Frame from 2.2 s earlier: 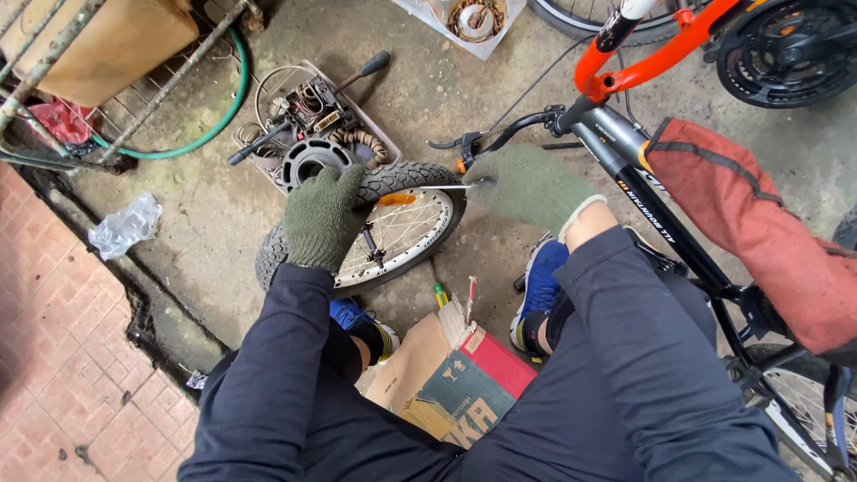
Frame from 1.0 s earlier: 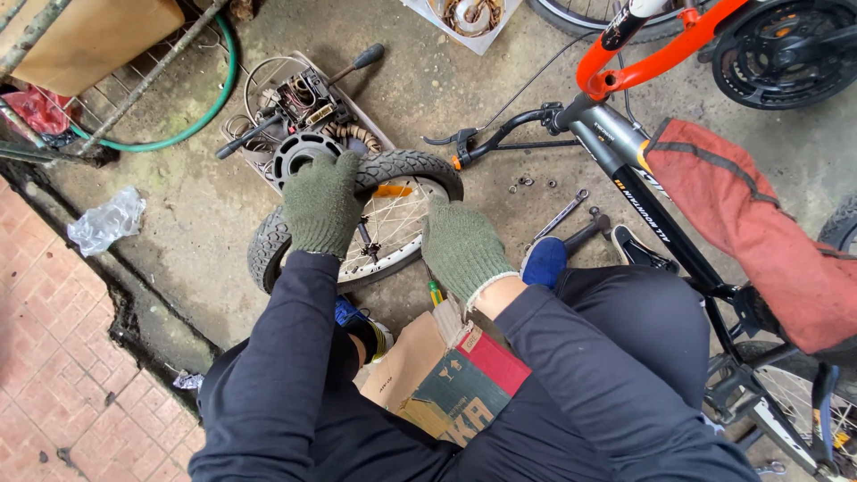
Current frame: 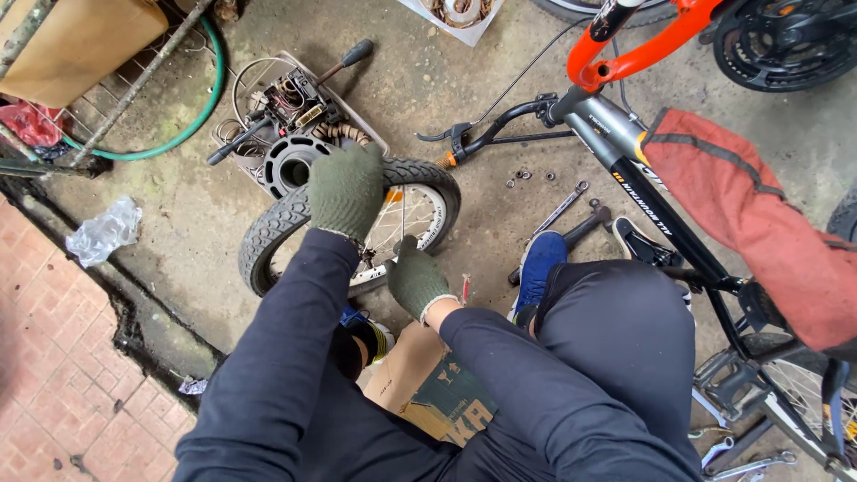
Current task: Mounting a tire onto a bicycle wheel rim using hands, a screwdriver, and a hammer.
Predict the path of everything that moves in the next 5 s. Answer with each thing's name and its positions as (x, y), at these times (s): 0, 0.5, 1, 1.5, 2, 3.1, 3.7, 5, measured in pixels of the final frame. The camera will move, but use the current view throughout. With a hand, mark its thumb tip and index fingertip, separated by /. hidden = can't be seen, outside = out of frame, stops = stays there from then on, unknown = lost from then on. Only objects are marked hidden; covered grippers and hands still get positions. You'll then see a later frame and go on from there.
small bicycle wheel with black tire: (359, 229) (363, 233) (356, 233) (354, 234) (339, 239) (347, 224) (359, 224) (361, 221)
black-handled screwdriver: (403, 234) (398, 242) (421, 294) (466, 226) (487, 208) (416, 219) (442, 205) (408, 225)
left hand: (366, 163)/(365, 149) (377, 166)/(387, 154) (363, 168)/(380, 152) (377, 175)/(373, 156) (362, 170)/(337, 162) (316, 195)/(299, 149) (334, 181)/(333, 142) (336, 188)/(319, 133)
right hand: (385, 259)/(404, 250) (375, 273)/(387, 265) (424, 321)/(435, 314) (475, 237)/(479, 235) (489, 232)/(498, 221) (417, 238)/(427, 223) (449, 208)/(451, 196) (413, 252)/(416, 229)

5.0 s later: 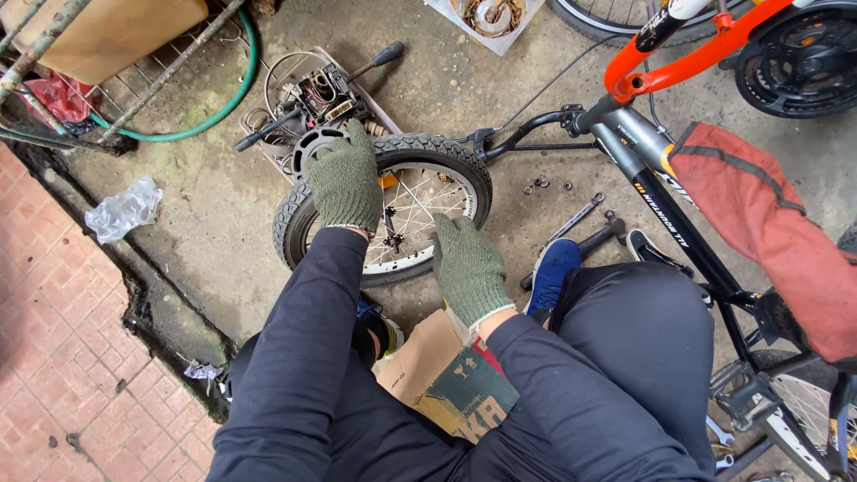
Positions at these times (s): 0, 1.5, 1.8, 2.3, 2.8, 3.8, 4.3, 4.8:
small bicycle wheel with black tire: (384, 210) (390, 225) (393, 222) (393, 218) (402, 220) (387, 215) (384, 222) (389, 223)
black-handled screwdriver: (431, 216) (421, 183) (420, 203) (416, 226) (439, 236) (501, 206) (507, 175) (500, 179)
left hand: (363, 177)/(352, 122) (364, 167)/(368, 144) (371, 170)/(372, 148) (399, 177)/(407, 145) (409, 179)/(425, 149) (386, 176)/(394, 143) (396, 193)/(389, 157) (396, 196)/(389, 161)
right hand: (435, 241)/(437, 220) (432, 192)/(433, 168) (428, 233)/(433, 229) (405, 246)/(413, 247) (427, 258)/(428, 254) (508, 212)/(509, 212) (509, 180)/(509, 173) (507, 189)/(505, 177)

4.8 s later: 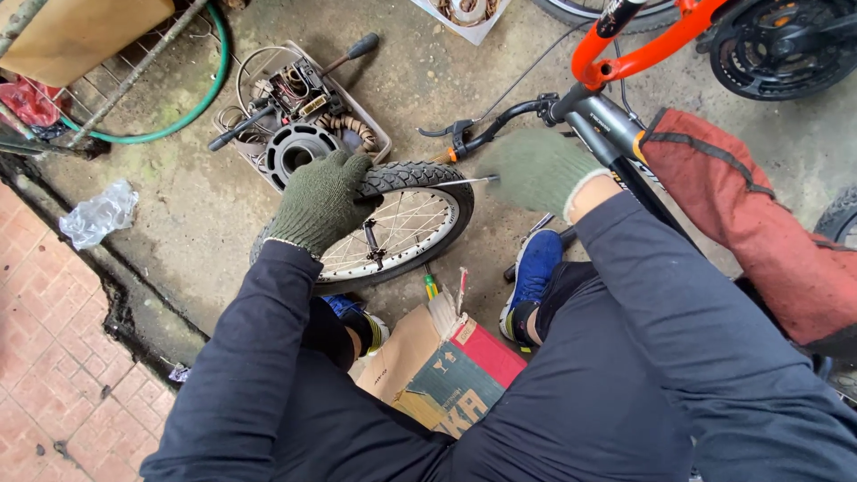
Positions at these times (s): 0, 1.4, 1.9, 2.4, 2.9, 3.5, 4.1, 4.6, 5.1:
black-handled screwdriver: (479, 179) (435, 227) (436, 223) (431, 235) (420, 234) (474, 234) (474, 208) (473, 217) (466, 197)
left hand: (374, 201)/(366, 165) (385, 203)/(369, 172) (382, 193)/(371, 163) (402, 209)/(390, 163) (397, 169)/(398, 160) (370, 155)/(379, 139) (371, 166)/(378, 135) (363, 159)/(380, 135) (373, 159)/(380, 129)
right hand: (487, 190)/(486, 177) (445, 264)/(450, 259) (433, 245)/(449, 223) (426, 258)/(431, 251) (413, 251)/(421, 252) (480, 243)/(490, 249) (481, 223)/(490, 221) (481, 224)/(486, 225) (476, 206)/(476, 198)

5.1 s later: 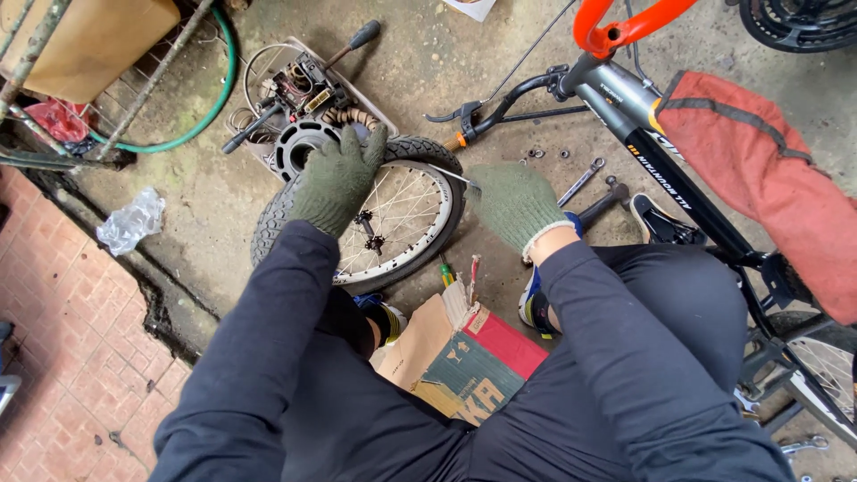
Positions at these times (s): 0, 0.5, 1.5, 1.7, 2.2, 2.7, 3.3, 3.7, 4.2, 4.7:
small bicycle wheel with black tire: (366, 214) (363, 221) (361, 223) (361, 225) (363, 223) (374, 230) (374, 206) (373, 196) (371, 200) (366, 196)
black-handled screwdriver: (465, 181) (474, 163) (433, 187) (429, 194) (418, 198) (422, 228) (417, 225) (386, 216) (382, 226) (388, 212)
left hand: (365, 148)/(368, 117) (363, 186)/(373, 152) (364, 173)/(377, 150) (368, 185)/(373, 154) (371, 168)/(380, 140) (396, 190)/(391, 153) (385, 178)/(378, 150) (350, 194)/(329, 161) (353, 176)/(361, 131) (355, 162)/(365, 118)
right hand: (475, 189)/(477, 181) (489, 171)/(477, 161) (438, 218)/(445, 196) (434, 223)/(445, 216) (415, 231)/(434, 213) (411, 268)/(415, 252) (400, 246)/(410, 232) (380, 248)/(386, 231) (369, 246)/(387, 227) (394, 235)/(404, 228)

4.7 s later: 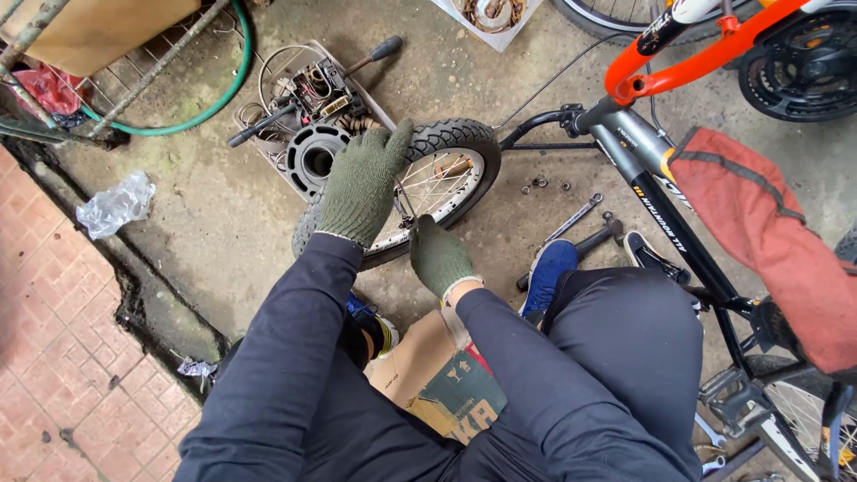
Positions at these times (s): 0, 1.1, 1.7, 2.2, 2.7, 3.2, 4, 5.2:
black-handled screwdriver: (411, 214) (464, 161) (476, 124) (462, 126) (492, 148) (490, 140) (461, 169) (434, 184)
left hand: (393, 161)/(410, 121) (377, 160)/(383, 113) (375, 158)/(382, 115) (390, 158)/(386, 115) (387, 172)/(386, 131) (388, 169)/(386, 130) (386, 172)/(386, 126) (370, 163)/(371, 126)
right hand: (415, 237)/(424, 232) (466, 171)/(479, 164) (497, 128)/(488, 124) (479, 128)/(479, 124) (499, 155)/(507, 152) (501, 146)/(498, 147) (477, 191)/(481, 179) (445, 198)/(451, 195)

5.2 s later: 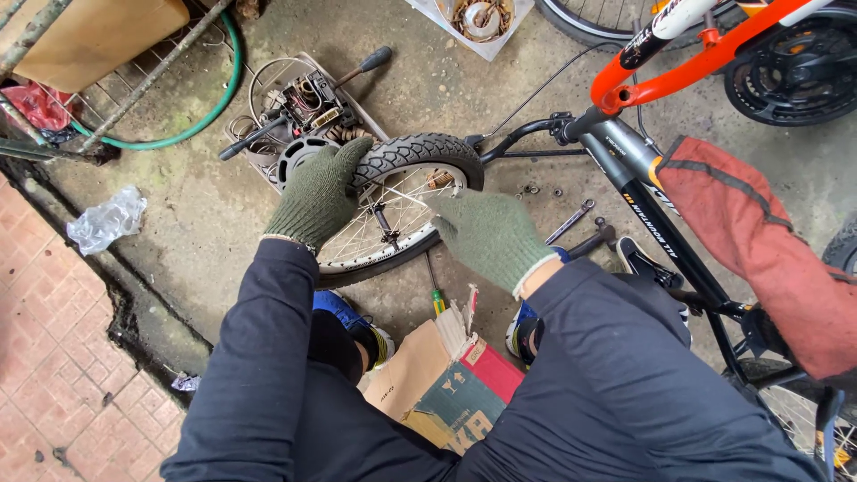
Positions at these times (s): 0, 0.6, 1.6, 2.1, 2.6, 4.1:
small bicycle wheel with black tire: (383, 210) (388, 207) (401, 213) (394, 209) (391, 212) (385, 228)
black-handled screwdriver: (423, 204) (410, 215) (415, 208) (407, 220) (402, 227) (442, 169)
left hand: (360, 182)/(360, 146) (365, 182)/(375, 139) (392, 184)/(398, 146) (388, 180)/(383, 132) (378, 164)/(392, 136) (385, 199)/(404, 168)
right hand: (434, 217)/(440, 214) (415, 260)/(422, 214) (434, 237)/(440, 197) (410, 256)/(418, 216) (415, 255)/(418, 234) (450, 202)/(445, 154)

